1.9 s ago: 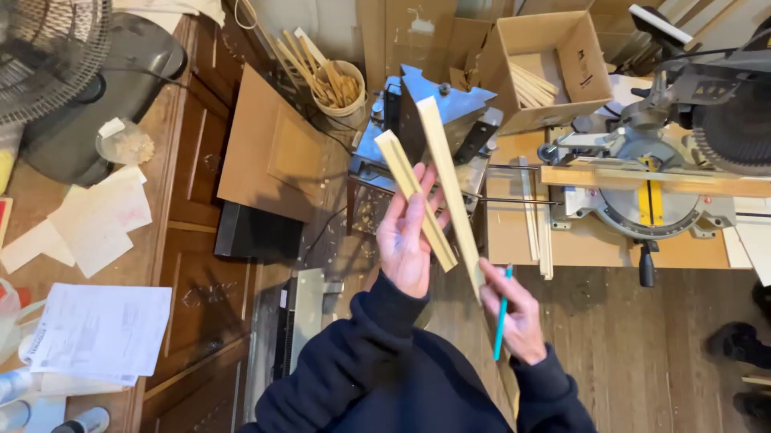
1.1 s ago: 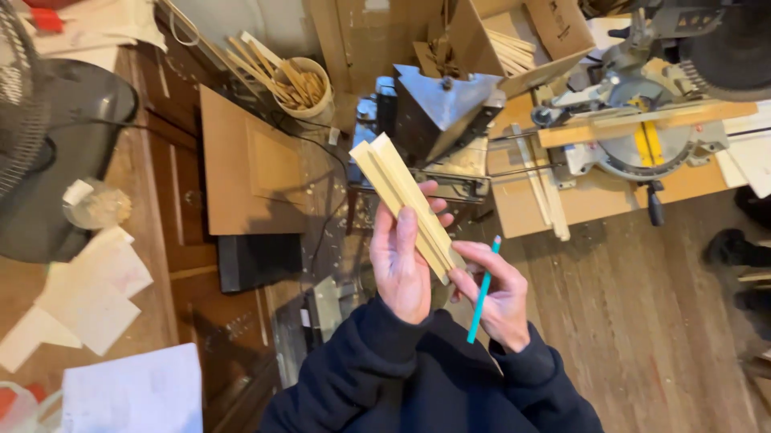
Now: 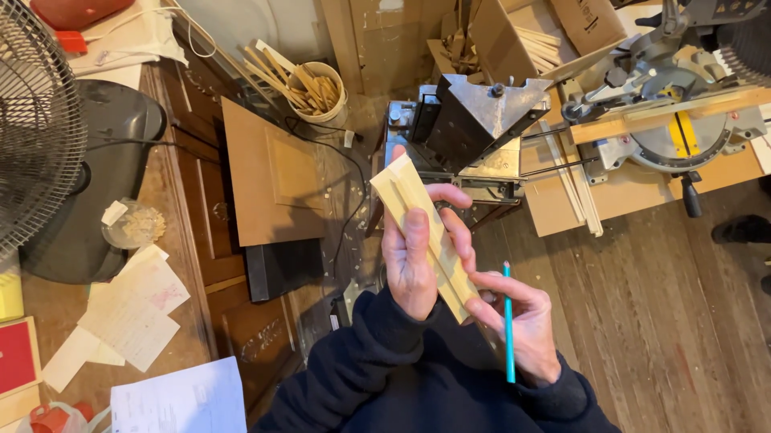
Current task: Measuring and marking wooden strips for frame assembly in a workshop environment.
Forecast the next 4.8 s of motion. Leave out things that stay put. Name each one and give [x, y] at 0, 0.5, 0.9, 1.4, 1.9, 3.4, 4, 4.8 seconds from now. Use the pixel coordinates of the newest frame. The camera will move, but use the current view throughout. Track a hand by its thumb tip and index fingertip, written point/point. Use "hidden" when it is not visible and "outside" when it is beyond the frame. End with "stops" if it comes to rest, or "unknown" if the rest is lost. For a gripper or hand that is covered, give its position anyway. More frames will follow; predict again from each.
teal pencil: [508, 322] [510, 326] [514, 326] [498, 262] [584, 335] [515, 319] [523, 332] [687, 366]
short mitered wooden strip: [419, 248] [414, 254] [418, 262] [443, 264] [391, 215] [371, 195] [364, 194] [577, 244]
long wooden molding strip: [464, 284] [466, 290] [474, 301] [496, 322] [464, 286] [476, 257] [476, 261] [667, 312]
left hand: [411, 210]/[396, 152] [376, 229]/[389, 155] [387, 247]/[424, 181] [419, 245]/[440, 196] [350, 176]/[368, 127] [322, 164]/[325, 115] [313, 167]/[319, 119] [568, 195]/[587, 199]
right hand: [471, 304]/[470, 277] [468, 312]/[466, 283] [469, 321]/[477, 272] [427, 268]/[446, 233] [566, 313]/[510, 276] [483, 291]/[496, 288] [486, 312]/[493, 302] [662, 338]/[680, 330]

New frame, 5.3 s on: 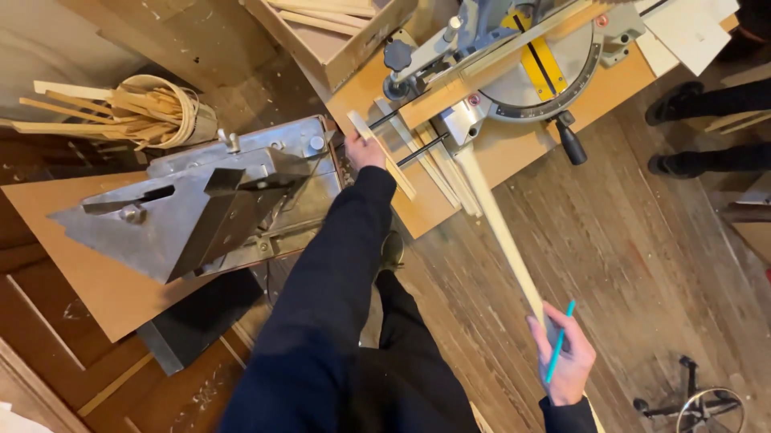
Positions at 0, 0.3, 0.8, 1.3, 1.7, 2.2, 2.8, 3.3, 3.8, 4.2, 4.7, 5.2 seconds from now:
teal pencil: [560, 343] [564, 339] [506, 329] [376, 234] [351, 222] [357, 238] [363, 255] [333, 253] [336, 251] [347, 257] [327, 240] [328, 242]
short mitered wooden strip: [382, 155] [390, 141] [365, 138] stops
long wooden molding strip: [530, 295] [528, 293] [459, 336] [247, 275] [226, 225] [267, 196] [253, 209] [223, 222] [224, 222] [241, 216] [240, 213] [250, 224]
left hand: [369, 134]/[360, 128] [379, 128]/[368, 121] [331, 325]/[328, 314] [193, 284]/[193, 267] [197, 269]/[202, 242] [209, 255]/[203, 240] [206, 256]/[201, 240] [211, 257]/[204, 242] [208, 260]/[201, 245] [210, 259]/[204, 243] [221, 254]/[218, 240] [221, 262]/[217, 248]
right hand: [533, 321]/[548, 308] [536, 319]/[548, 303] [489, 325]/[475, 305] [362, 237]/[347, 225] [331, 209]/[322, 203] [366, 216]/[370, 203] [352, 224]/[349, 206] [325, 234]/[314, 217] [324, 238]/[317, 224] [340, 227]/[333, 210] [314, 238]/[310, 227] [306, 232]/[313, 221]

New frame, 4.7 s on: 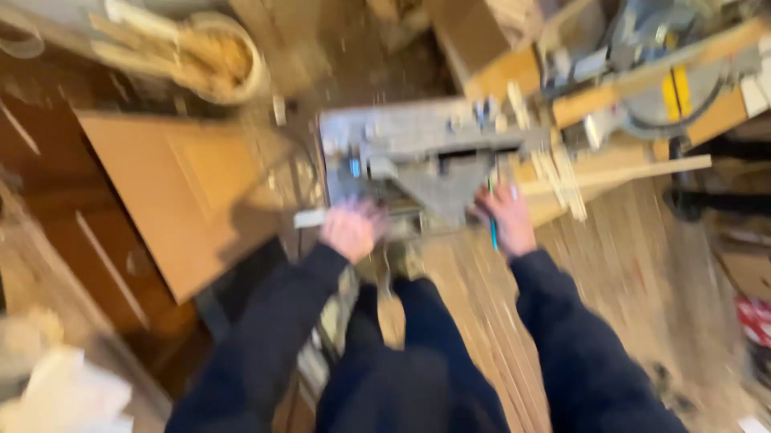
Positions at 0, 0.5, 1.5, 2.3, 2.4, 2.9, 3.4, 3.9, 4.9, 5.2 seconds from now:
teal pencil: [494, 224] [504, 227] [576, 253] [629, 156] [595, 177] [524, 197] stops
long wooden molding strip: [528, 188] [546, 199] [631, 202] [664, 120] [653, 121] [640, 120] stops
right hand: [476, 218]/[480, 207] [481, 212]/[490, 203] [570, 242]/[547, 222] [638, 146]/[632, 140] [586, 150]/[592, 150] [506, 177]/[521, 168] [536, 174]/[528, 183] [532, 175]/[518, 181] stops

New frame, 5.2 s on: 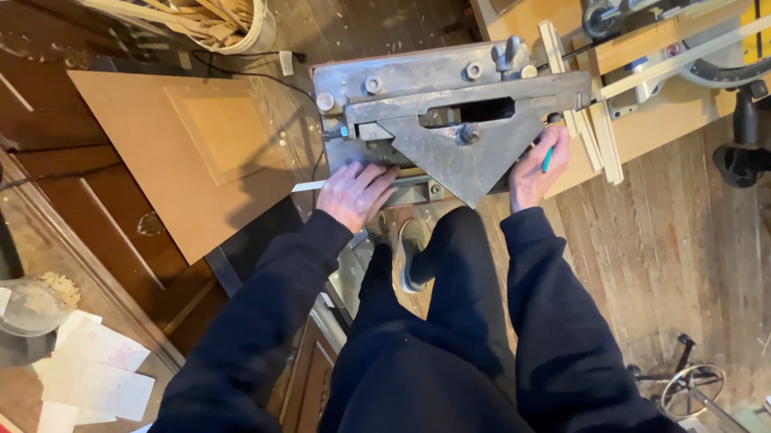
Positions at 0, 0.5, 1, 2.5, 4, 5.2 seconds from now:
teal pencil: [548, 158] [545, 158] [549, 157] [547, 164] [568, 112] [654, 326]
short mitered wooden strip: [558, 75] [558, 75] [558, 75] [558, 75] [554, 89] [576, 174]
short mitered wooden strip: [352, 183] [350, 182] [350, 177] [351, 182] [330, 265] [512, 113]
left hand: [391, 187]/[395, 167] [390, 190]/[394, 169] [391, 191]/[395, 174] [388, 188]/[394, 167] [347, 282]/[344, 257] [606, 218]/[622, 91]
right hand: [554, 129]/[542, 141] [555, 129]/[542, 143] [555, 126]/[536, 135] [555, 133]/[536, 142] [557, 117]/[567, 108] [559, 280]/[587, 259]

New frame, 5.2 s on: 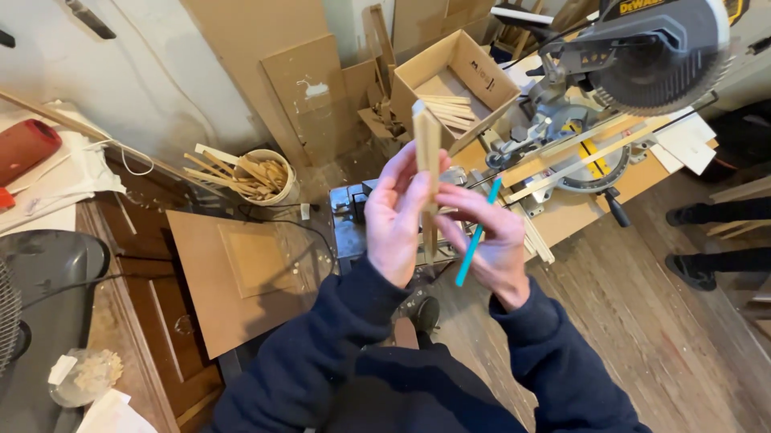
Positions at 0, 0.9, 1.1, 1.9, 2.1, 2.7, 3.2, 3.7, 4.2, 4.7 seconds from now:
teal pencil: [478, 232] [469, 207] [462, 207] [534, 232] [571, 253] [629, 277] [614, 254] [621, 299] [578, 254] [564, 246]
short mitered wooden strip: [432, 180] [444, 158] [437, 157] [518, 172] [542, 212] [612, 251] [604, 236] [620, 278] [589, 260] [580, 252]
short mitered wooden strip: [423, 180] [428, 162] [421, 162] [484, 187] [505, 229] [460, 87] [485, 93] stops
medium wooden molding strip: [528, 226] [528, 226] [528, 226] [528, 226] [528, 226] [528, 226] [528, 226] [528, 226] [540, 245] [533, 244]
left hand: [427, 177]/[423, 141] [437, 178]/[437, 150] [431, 176]/[434, 152] [516, 200]/[503, 148] [526, 227]/[527, 216] [468, 97]/[444, 99] [545, 208]/[543, 194] [575, 191]/[582, 174] [530, 243]/[528, 239] [584, 161]/[593, 142]
right hand: [436, 224]/[433, 200] [430, 204]/[444, 174] [424, 204]/[438, 178] [495, 229]/[511, 201] [538, 243]/[543, 228] [605, 266]/[608, 255] [595, 247]/[600, 237] [608, 286]/[609, 281] [563, 250]/[571, 244] [552, 248]/[560, 237]

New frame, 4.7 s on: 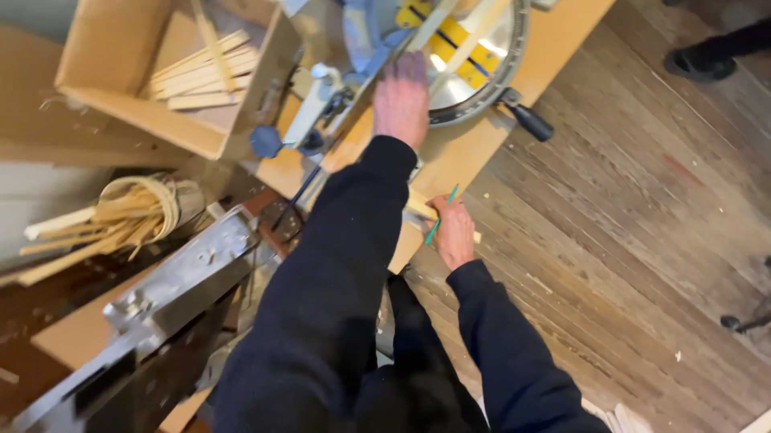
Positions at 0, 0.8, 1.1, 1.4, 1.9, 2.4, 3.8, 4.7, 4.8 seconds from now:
teal pencil: [441, 214] [575, 323] [560, 306] [557, 313] [529, 307] [495, 317] [439, 254] [528, 249] [568, 288]
short mitered wooden strip: [455, 225] [574, 305] [559, 284] [553, 288] [522, 283] [490, 294] [413, 233] [485, 228] [515, 255]
long wooden molding strip: [464, 51] [464, 51] [464, 51] [464, 51] [464, 51] [464, 51] [464, 51] [478, 150] [524, 198]
medium wooden molding strip: [418, 204] [536, 229] [542, 199] [532, 203] [510, 205] [478, 227] [402, 210] [377, 279] [377, 279]
medium wooden molding strip: [430, 26] [497, 127] [521, 175] [512, 189] [515, 203] [430, 82] [413, 85] stops
left hand: [418, 87]/[417, 52] [480, 190]/[472, 162] [505, 248]/[494, 215] [500, 259]/[493, 226] [500, 266]/[494, 235] [394, 136]/[406, 109] [380, 195]/[365, 166] [411, 291]/[390, 274] [410, 361]/[382, 351]
right hand: [427, 222]/[431, 206] [539, 303]/[542, 289] [528, 279]/[526, 261] [523, 276]/[522, 256] [504, 276]/[496, 252] [466, 295]/[466, 280] [427, 255]/[423, 233] [487, 237]/[497, 226] [500, 256]/[523, 251]

